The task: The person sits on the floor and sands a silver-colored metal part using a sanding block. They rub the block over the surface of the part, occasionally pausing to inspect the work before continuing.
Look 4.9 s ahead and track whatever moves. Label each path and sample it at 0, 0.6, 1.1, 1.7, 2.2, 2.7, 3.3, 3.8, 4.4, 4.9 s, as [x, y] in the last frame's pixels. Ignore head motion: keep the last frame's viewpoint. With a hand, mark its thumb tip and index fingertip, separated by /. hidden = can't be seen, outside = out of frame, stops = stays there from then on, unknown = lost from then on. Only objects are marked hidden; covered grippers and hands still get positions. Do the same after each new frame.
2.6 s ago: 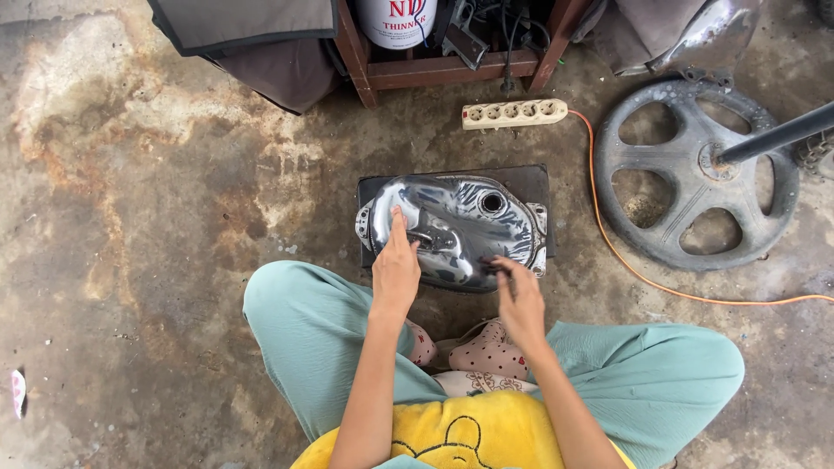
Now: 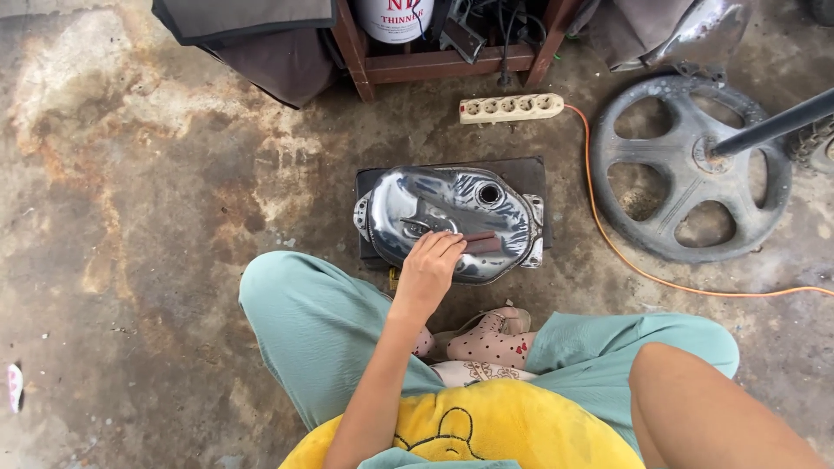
left hand: [464, 253]/[466, 242] [456, 250]/[459, 240] [457, 253]/[463, 249] [460, 249]/[461, 242] [457, 264]/[461, 251] [448, 264]/[420, 223] [445, 260]/[413, 219] [441, 264]/[412, 218] [417, 270]/[415, 217] [422, 265]/[416, 216]

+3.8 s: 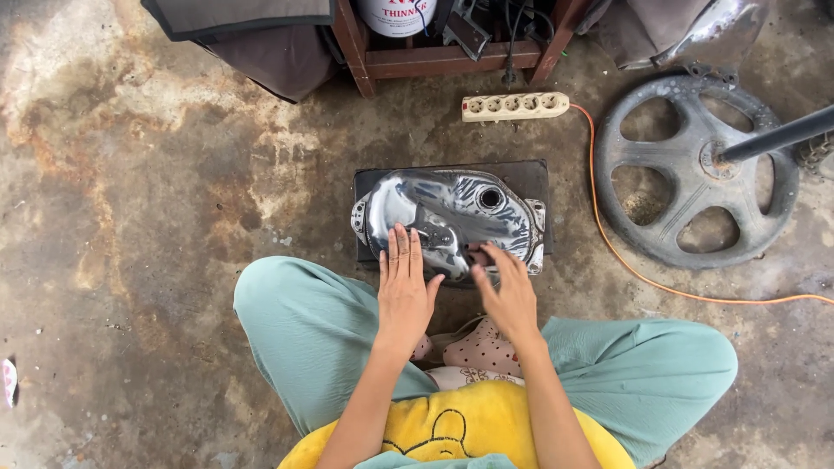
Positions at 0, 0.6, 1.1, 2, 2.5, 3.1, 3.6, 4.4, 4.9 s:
reddish-brown sanding block: [480, 255] [474, 260] [473, 262] [489, 252] [464, 273] [487, 254] [471, 273] [477, 267] [491, 252]
left hand: [443, 278]/[414, 231] [417, 283]/[417, 230] [423, 279]/[418, 229] stops
right hand: [478, 265]/[484, 253] [469, 267]/[475, 253] [469, 269]/[471, 247] [488, 260]/[490, 241] [464, 288]/[464, 255] [492, 259]/[490, 242] [466, 283]/[469, 254] [471, 274]/[475, 251] [486, 257]/[492, 244]

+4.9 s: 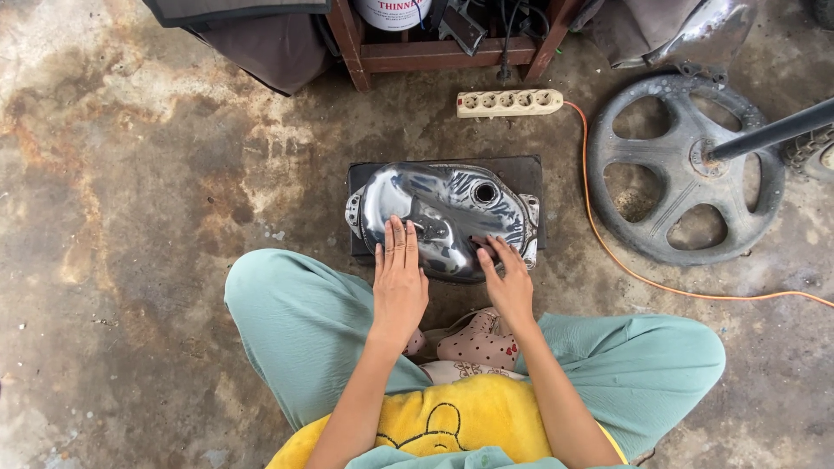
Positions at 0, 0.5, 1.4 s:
reddish-brown sanding block: [485, 246] [467, 259] [480, 249]
left hand: [416, 273]/[410, 221] [420, 272]/[411, 223] [434, 270]/[411, 225]
right hand: [480, 251]/[485, 238] [461, 267]/[466, 244] [475, 252]/[480, 236]

